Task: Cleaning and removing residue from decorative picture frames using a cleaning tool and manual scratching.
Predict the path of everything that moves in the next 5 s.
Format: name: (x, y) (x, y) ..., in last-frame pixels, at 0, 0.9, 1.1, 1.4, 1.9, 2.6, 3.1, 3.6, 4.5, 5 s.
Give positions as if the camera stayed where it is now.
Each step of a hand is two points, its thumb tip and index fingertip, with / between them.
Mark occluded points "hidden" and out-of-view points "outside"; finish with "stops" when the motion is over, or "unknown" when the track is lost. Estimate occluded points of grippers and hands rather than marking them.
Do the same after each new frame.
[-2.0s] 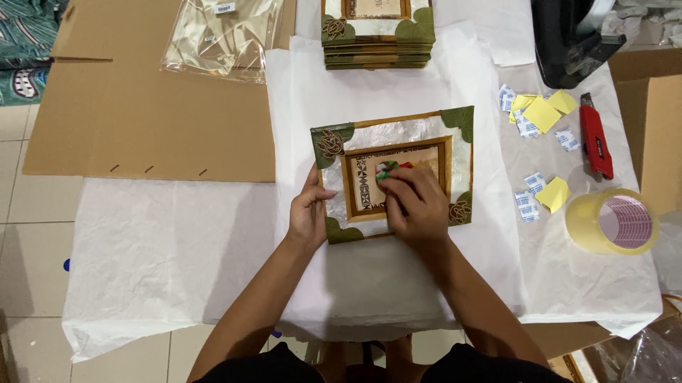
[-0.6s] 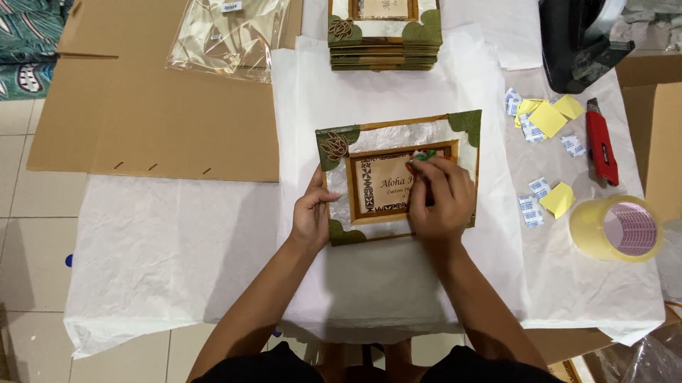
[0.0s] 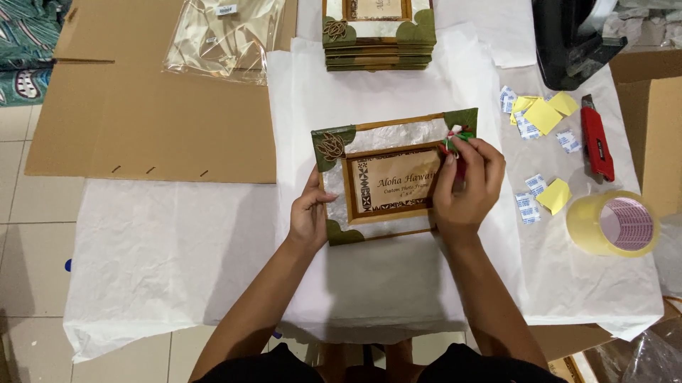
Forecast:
small multicolored cleaning cloth: (456, 139) (411, 155) (427, 145) (398, 155) (388, 160) (351, 186) (341, 195) (338, 199) (357, 205) (342, 227)
left hand: (333, 198)/(322, 154) (331, 199)/(321, 158) (331, 199)/(321, 158) (334, 198)/(324, 155) (334, 196)/(323, 157) (328, 191)/(326, 154) (323, 179)/(327, 154) (318, 171)/(331, 157) stops
right hand: (454, 157)/(454, 142) (415, 176)/(403, 164) (423, 170)/(415, 151) (385, 189)/(376, 165) (373, 198)/(362, 171) (349, 208)/(334, 191) (345, 215)/(331, 200) (341, 225)/(325, 211) (359, 222)/(343, 219) (345, 232)/(339, 227)

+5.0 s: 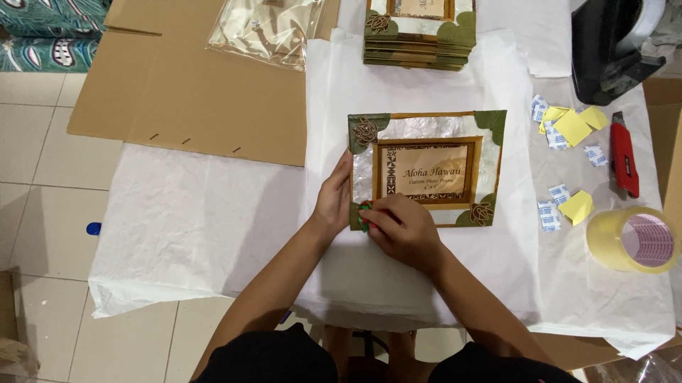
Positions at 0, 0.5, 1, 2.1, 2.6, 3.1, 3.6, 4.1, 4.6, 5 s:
small multicolored cleaning cloth: (367, 213) (360, 222) (363, 224) (386, 210) (389, 211) (386, 218) (380, 224) (404, 225) (417, 217) (395, 217)
left hand: (355, 153)/(353, 139) (353, 155)/(353, 142) (355, 153)/(356, 138) (347, 155)/(352, 142) (354, 152)/(354, 138) (353, 152)/(352, 140) (353, 152)/(351, 140) (351, 153)/(349, 141) (371, 171)/(354, 138) (373, 171)/(356, 136)
right hand: (370, 218)/(364, 213) (363, 226)/(359, 222) (364, 227)/(360, 222) (392, 216)/(382, 210) (395, 214)/(387, 210) (390, 221)/(385, 217) (385, 228)/(381, 223) (402, 218)/(394, 214) (417, 209)/(409, 204) (402, 214)/(393, 208)

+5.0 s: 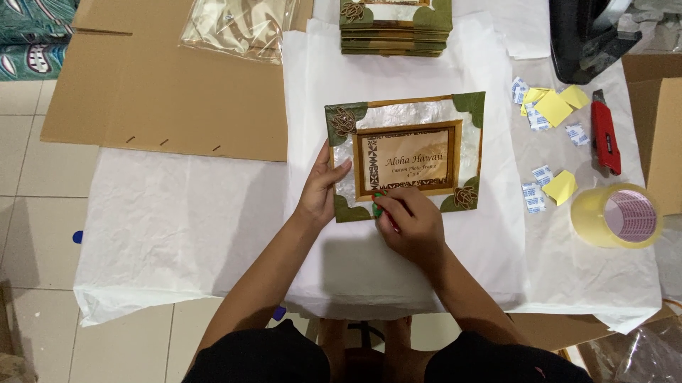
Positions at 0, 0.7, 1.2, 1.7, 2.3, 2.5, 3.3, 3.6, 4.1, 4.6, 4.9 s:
white photo frame with green corners: (405, 159) (404, 157) (406, 154) (408, 153) (407, 152) (404, 152) (401, 148) (404, 149) stops
small multicolored cleaning cloth: (382, 209) (401, 210) (422, 200) (422, 197) (414, 198) (418, 206) (420, 194) (416, 197) (421, 194) (438, 186) (435, 189)
left hand: (356, 163)/(338, 129) (350, 161)/(334, 128) (351, 158)/(334, 126) (352, 157)/(336, 127) (351, 154)/(335, 124) (350, 153)/(336, 123) (349, 151)/(336, 123) (347, 150)/(336, 123) (358, 143)/(342, 110) (355, 143)/(339, 112) (355, 147)/(348, 112)
right hand: (388, 204)/(378, 200) (405, 202)/(396, 197) (425, 193)/(417, 186) (421, 187)/(416, 183) (422, 200)/(417, 187) (428, 207)/(421, 201) (428, 200)/(420, 189) (420, 193)/(418, 189) (419, 190)/(415, 180) (437, 180)/(429, 170) (435, 184)/(431, 170)

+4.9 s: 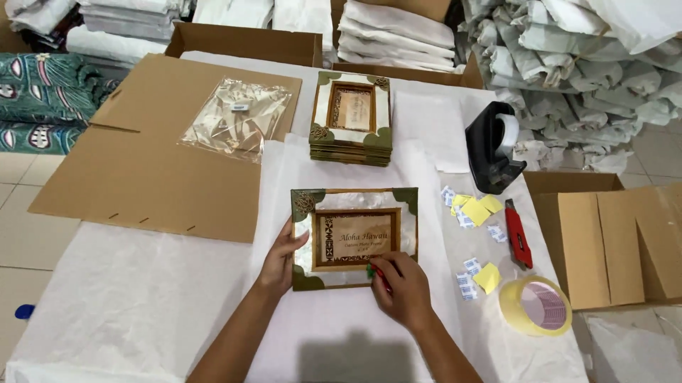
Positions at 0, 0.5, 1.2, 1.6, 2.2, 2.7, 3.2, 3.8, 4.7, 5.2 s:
small multicolored cleaning cloth: (377, 274) (370, 265) (356, 263) (346, 264) (364, 262) (376, 261) (362, 263) (362, 258) (347, 262) (349, 258)
left hand: (308, 234)/(306, 205) (299, 213)/(298, 198) (297, 221)/(295, 210) stops
right hand: (378, 270)/(373, 258) (368, 265)/(364, 254) (363, 268)/(352, 259) (352, 268)/(341, 259) (372, 265)/(362, 259) (379, 268)/(369, 258) (365, 269)/(356, 261) (360, 268)/(350, 260) (348, 274)/(335, 261) (346, 276)/(331, 269)

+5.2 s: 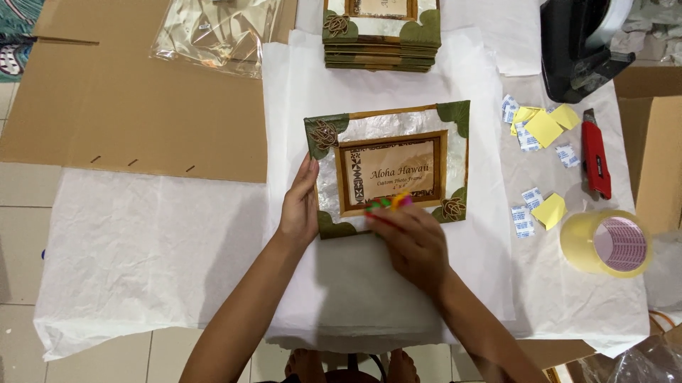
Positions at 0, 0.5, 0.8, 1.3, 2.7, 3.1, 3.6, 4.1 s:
small multicolored cleaning cloth: (386, 205) (380, 204) (395, 205) (378, 202) (369, 218) (331, 146) (334, 165) (335, 147)
right hand: (383, 226)/(364, 219) (373, 225)/(353, 213) (393, 216)/(377, 207) (374, 227)/(351, 214) (364, 249)/(350, 243) (334, 190)/(315, 182) (333, 205)/(318, 193) (352, 134)/(335, 130)

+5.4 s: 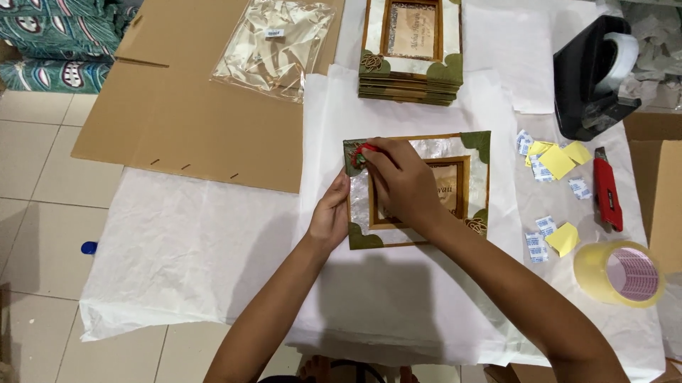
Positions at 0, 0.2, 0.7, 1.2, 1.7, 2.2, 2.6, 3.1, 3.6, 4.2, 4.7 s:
right hand: (372, 161)/(364, 152) (381, 163)/(371, 157) (369, 161)/(361, 156) (376, 166)/(372, 166) (368, 161)/(354, 153) (380, 163)/(367, 159) (365, 167)/(351, 156) (372, 173)/(360, 165) (368, 165)/(356, 157) (384, 170)/(371, 162) (368, 167)/(360, 160)

